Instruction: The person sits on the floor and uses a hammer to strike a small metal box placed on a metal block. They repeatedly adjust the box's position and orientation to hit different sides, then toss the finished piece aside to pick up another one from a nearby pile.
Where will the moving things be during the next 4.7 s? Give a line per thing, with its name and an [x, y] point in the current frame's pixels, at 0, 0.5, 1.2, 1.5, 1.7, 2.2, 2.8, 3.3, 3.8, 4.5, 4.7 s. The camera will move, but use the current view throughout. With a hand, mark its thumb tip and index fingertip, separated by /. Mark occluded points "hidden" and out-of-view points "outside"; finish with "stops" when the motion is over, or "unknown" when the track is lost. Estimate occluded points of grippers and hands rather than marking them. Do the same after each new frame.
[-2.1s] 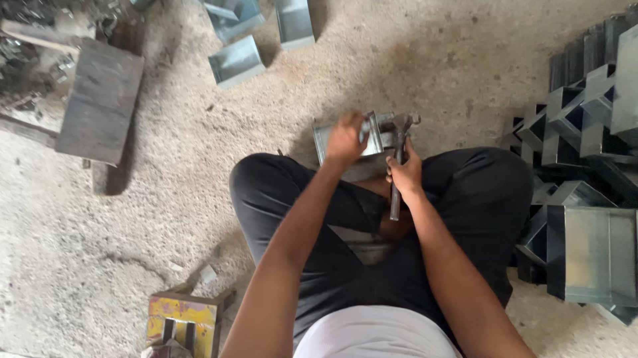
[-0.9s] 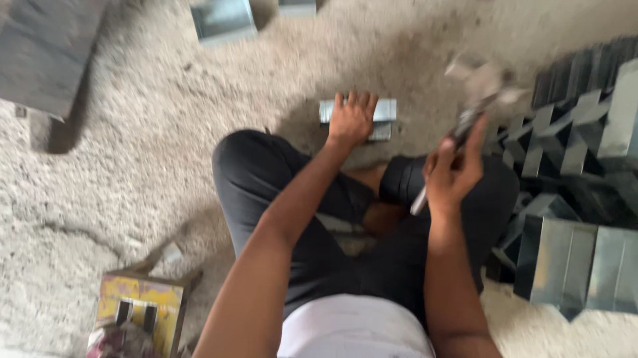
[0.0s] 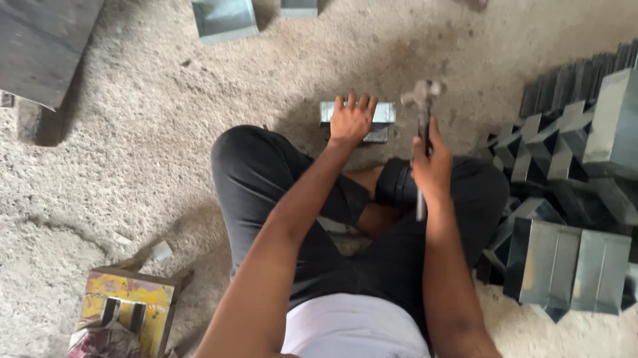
ball-peen hammer: [423, 134] [427, 123] [382, 125] [431, 138] [416, 152] [416, 154] [410, 137] [413, 144] [424, 148] [427, 134] [403, 135]
small sheet-metal box: [357, 112] [382, 110] [383, 103] [370, 112] [365, 113] [354, 102] [352, 117] [354, 120] [342, 88] [358, 137] [355, 133]
left hand: [367, 111]/[369, 104] [360, 126]/[354, 113] [361, 124]/[354, 109] [347, 120]/[342, 102] [346, 121]/[340, 98] [364, 114]/[368, 102] [376, 106]/[369, 106] [377, 109]/[369, 111] [359, 111]/[362, 83] [357, 116]/[373, 105] [359, 114]/[374, 103]
right hand: [414, 140]/[431, 117] [403, 151]/[431, 120] [378, 140]/[386, 113] [423, 142]/[440, 117] [411, 154]/[426, 129] [405, 155]/[424, 135] [410, 141]/[421, 124] [408, 153]/[418, 138] [418, 152]/[429, 138] [417, 149]/[432, 133] [397, 142]/[409, 128]

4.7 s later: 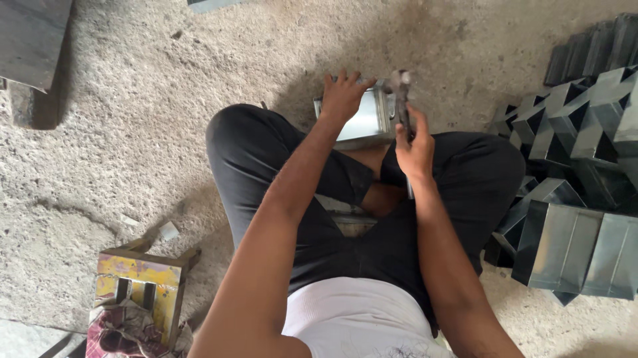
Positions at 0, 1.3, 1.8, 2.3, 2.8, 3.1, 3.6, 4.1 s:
ball-peen hammer: [404, 117] [425, 112] [432, 87] [369, 97] [392, 98] [394, 99] [551, 97] [500, 72]
small sheet-metal box: [353, 113] [356, 90] [388, 69] [392, 73] [391, 76] [392, 76] [367, 87] [360, 87]
left hand: [357, 93]/[373, 80] [370, 84]/[372, 71] [364, 93]/[360, 73] [366, 94]/[362, 74] [367, 97]/[360, 77] [365, 96]/[361, 78] [341, 92]/[334, 65] [338, 87]/[332, 66]
right hand: [397, 125]/[410, 110] [417, 121]/[428, 96] [410, 116]/[441, 88] [370, 105]/[377, 83] [383, 110]/[392, 85] [389, 113]/[397, 90] [510, 123]/[546, 106] [477, 106]/[504, 84]

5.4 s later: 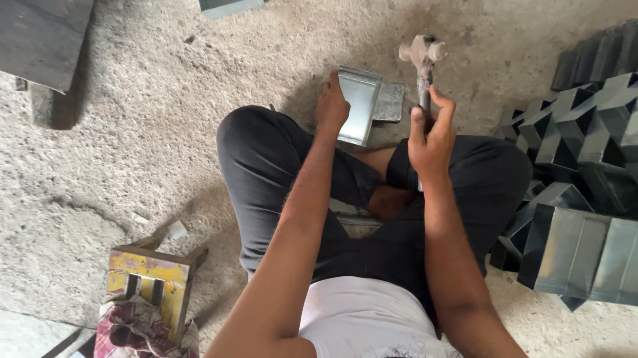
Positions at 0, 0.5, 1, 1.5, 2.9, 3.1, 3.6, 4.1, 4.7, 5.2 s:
ball-peen hammer: [424, 97] [414, 97] [408, 125] [415, 129] [413, 131] [413, 138] [376, 121] [420, 113] [416, 133] [412, 125]
small sheet-metal box: [355, 105] [356, 107] [351, 103] [318, 65] [354, 92] [388, 73] [378, 75] [331, 74] [335, 82] [350, 58]
left hand: [338, 101]/[333, 71] [340, 101]/[334, 71] [380, 101]/[364, 81] [320, 58]/[311, 55] [371, 69]/[358, 81] [364, 65]/[360, 81] [352, 71]/[356, 84] [357, 90]/[357, 80] [305, 63]/[294, 39] [331, 92]/[311, 74]
right hand: [414, 114]/[426, 97] [410, 105]/[419, 88] [401, 128]/[410, 118] [412, 125]/[425, 118] [403, 137]/[421, 119] [404, 149]/[421, 130] [379, 144]/[389, 130] [413, 119]/[427, 108] [411, 132]/[422, 124] [403, 130]/[415, 117]

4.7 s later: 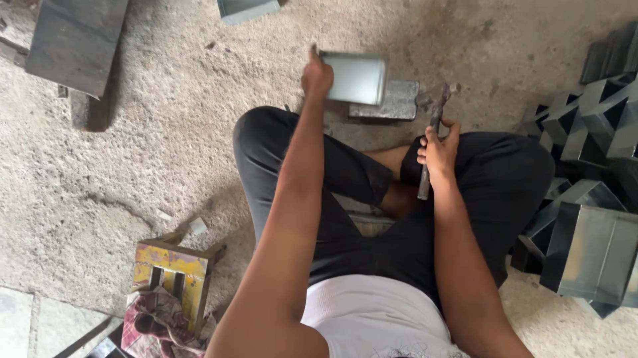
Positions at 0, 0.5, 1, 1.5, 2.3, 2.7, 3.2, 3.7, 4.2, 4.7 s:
ball-peen hammer: [433, 129] [429, 121] [424, 119] [406, 124] [390, 123] [386, 115] [402, 124] [389, 133] [366, 163] [380, 151]
small sheet-metal box: [352, 79] [365, 54] [343, 70] [366, 75] [369, 75] [362, 69] [352, 70] [317, 64] outside outside
left hand: [323, 61]/[313, 38] [348, 89]/[328, 71] [346, 102]/[317, 90] [354, 94]/[353, 87] [354, 91]/[355, 81] [361, 83]/[349, 81] [356, 91]/[341, 89] [315, 80]/[292, 78] [452, 97]/[454, 51] outside
right hand: [427, 128]/[439, 120] [419, 125]/[432, 113] [413, 125]/[428, 110] [402, 127]/[409, 119] [388, 114]/[388, 127] [387, 114]/[379, 129] [408, 113]/[394, 124] [395, 120]/[385, 132] [353, 149]/[351, 158] [403, 131]/[396, 140]

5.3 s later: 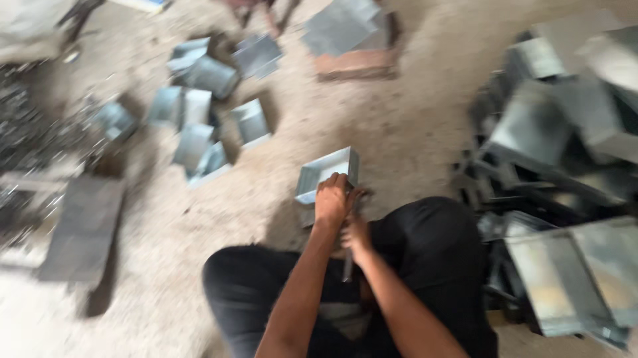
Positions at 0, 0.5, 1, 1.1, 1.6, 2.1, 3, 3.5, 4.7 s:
ball-peen hammer: [351, 227] [353, 210] [351, 202] [358, 206] [380, 170] [365, 166] [315, 186] [335, 179] [359, 179]
small sheet-metal box: [328, 175] [313, 202] [328, 201] [327, 206] [314, 184] [314, 185] [338, 159] [330, 173] [315, 164]
left hand: [361, 190]/[345, 183] [322, 188]/[310, 170] [313, 191]/[325, 175] [314, 190]/[324, 176] [313, 186]/[312, 172] [313, 182]/[312, 175] [319, 188]/[305, 175] [300, 192]/[293, 179] [324, 193]/[325, 183]
right hand: [351, 209]/[341, 223] [349, 205]/[349, 206] [345, 203]/[350, 194] [349, 201]/[356, 194] [375, 192]/[373, 173] [362, 179]/[365, 179] [316, 208]/[316, 176] [336, 194]/[337, 165] [359, 198]/[366, 175]

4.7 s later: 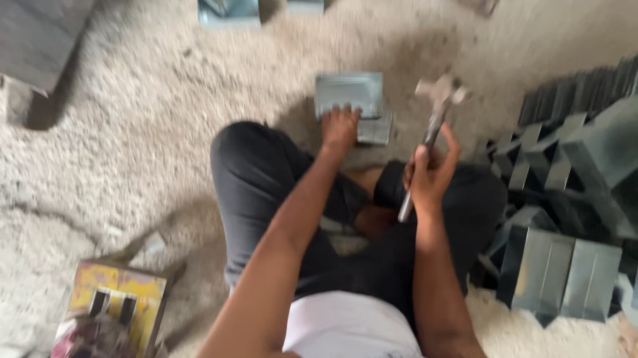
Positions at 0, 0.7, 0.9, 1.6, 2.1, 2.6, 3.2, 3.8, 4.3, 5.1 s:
ball-peen hammer: [430, 137] [488, 150] [515, 163] [403, 150] [415, 143] [418, 150] [426, 142] [402, 175] [410, 176] [443, 137]
small sheet-metal box: [349, 95] [352, 112] [349, 118] [345, 116] [346, 121] [347, 116] [377, 110] [340, 100] [345, 138] [355, 111]
left hand: [355, 131]/[360, 121] [374, 104]/[353, 113] [373, 99]/[353, 104] [371, 103]/[349, 107] [370, 104]/[350, 109] [373, 109]/[353, 114] [348, 100]/[348, 112] [360, 106]/[353, 103] [352, 116]/[365, 106] [365, 111]/[375, 101]
right hand: [418, 156]/[438, 136] [468, 174]/[500, 157] [471, 177]/[502, 165] [403, 152]/[412, 139] [408, 152]/[418, 133] [413, 164]/[424, 147] [414, 170]/[437, 144] [396, 184]/[406, 165] [404, 181]/[416, 162] [432, 155]/[454, 137]

